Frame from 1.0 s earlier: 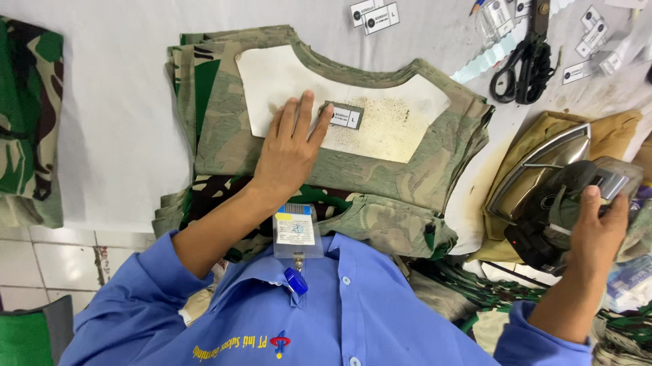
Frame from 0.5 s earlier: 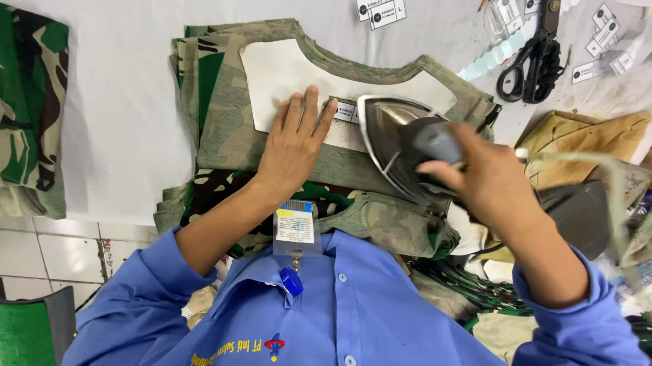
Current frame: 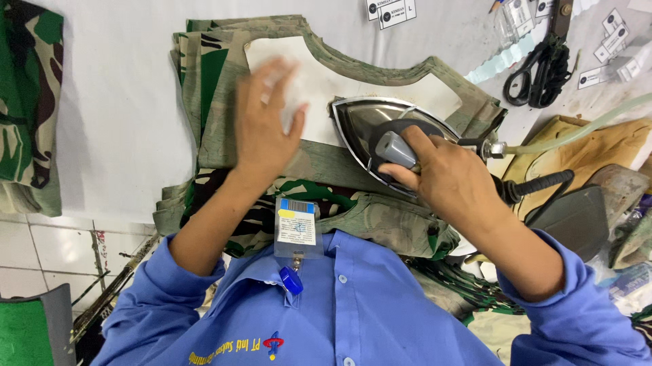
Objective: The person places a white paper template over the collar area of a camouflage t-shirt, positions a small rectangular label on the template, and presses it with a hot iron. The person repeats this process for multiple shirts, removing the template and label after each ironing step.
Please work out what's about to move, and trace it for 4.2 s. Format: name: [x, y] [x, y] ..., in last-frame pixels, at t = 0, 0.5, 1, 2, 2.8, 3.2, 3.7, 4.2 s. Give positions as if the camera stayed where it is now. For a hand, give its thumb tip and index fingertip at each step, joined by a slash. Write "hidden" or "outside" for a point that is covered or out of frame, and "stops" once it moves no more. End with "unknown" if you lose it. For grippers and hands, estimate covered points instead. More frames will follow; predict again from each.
steam iron: [405, 145] [555, 204] [562, 205] stops
white paper collar template: [344, 95] [353, 114] hidden hidden outside outside outside hidden
camouflage t-shirt panel: [348, 213] [348, 213] [344, 221] [333, 204] [359, 174] [343, 146] [341, 144] [330, 146]
left hand: [306, 105]/[294, 67] [264, 64]/[265, 62] [261, 221]/[249, 211] [232, 147]/[220, 137] [292, 137]/[270, 102] [236, 40]/[238, 36] [323, 126]/[299, 40] unknown
right hand: [383, 171]/[414, 146] [604, 197]/[626, 189] [409, 210]/[411, 208] [460, 192]/[470, 193] [502, 159]/[517, 149] [483, 126]/[480, 109] [438, 121]/[445, 96] [438, 123]/[438, 109]

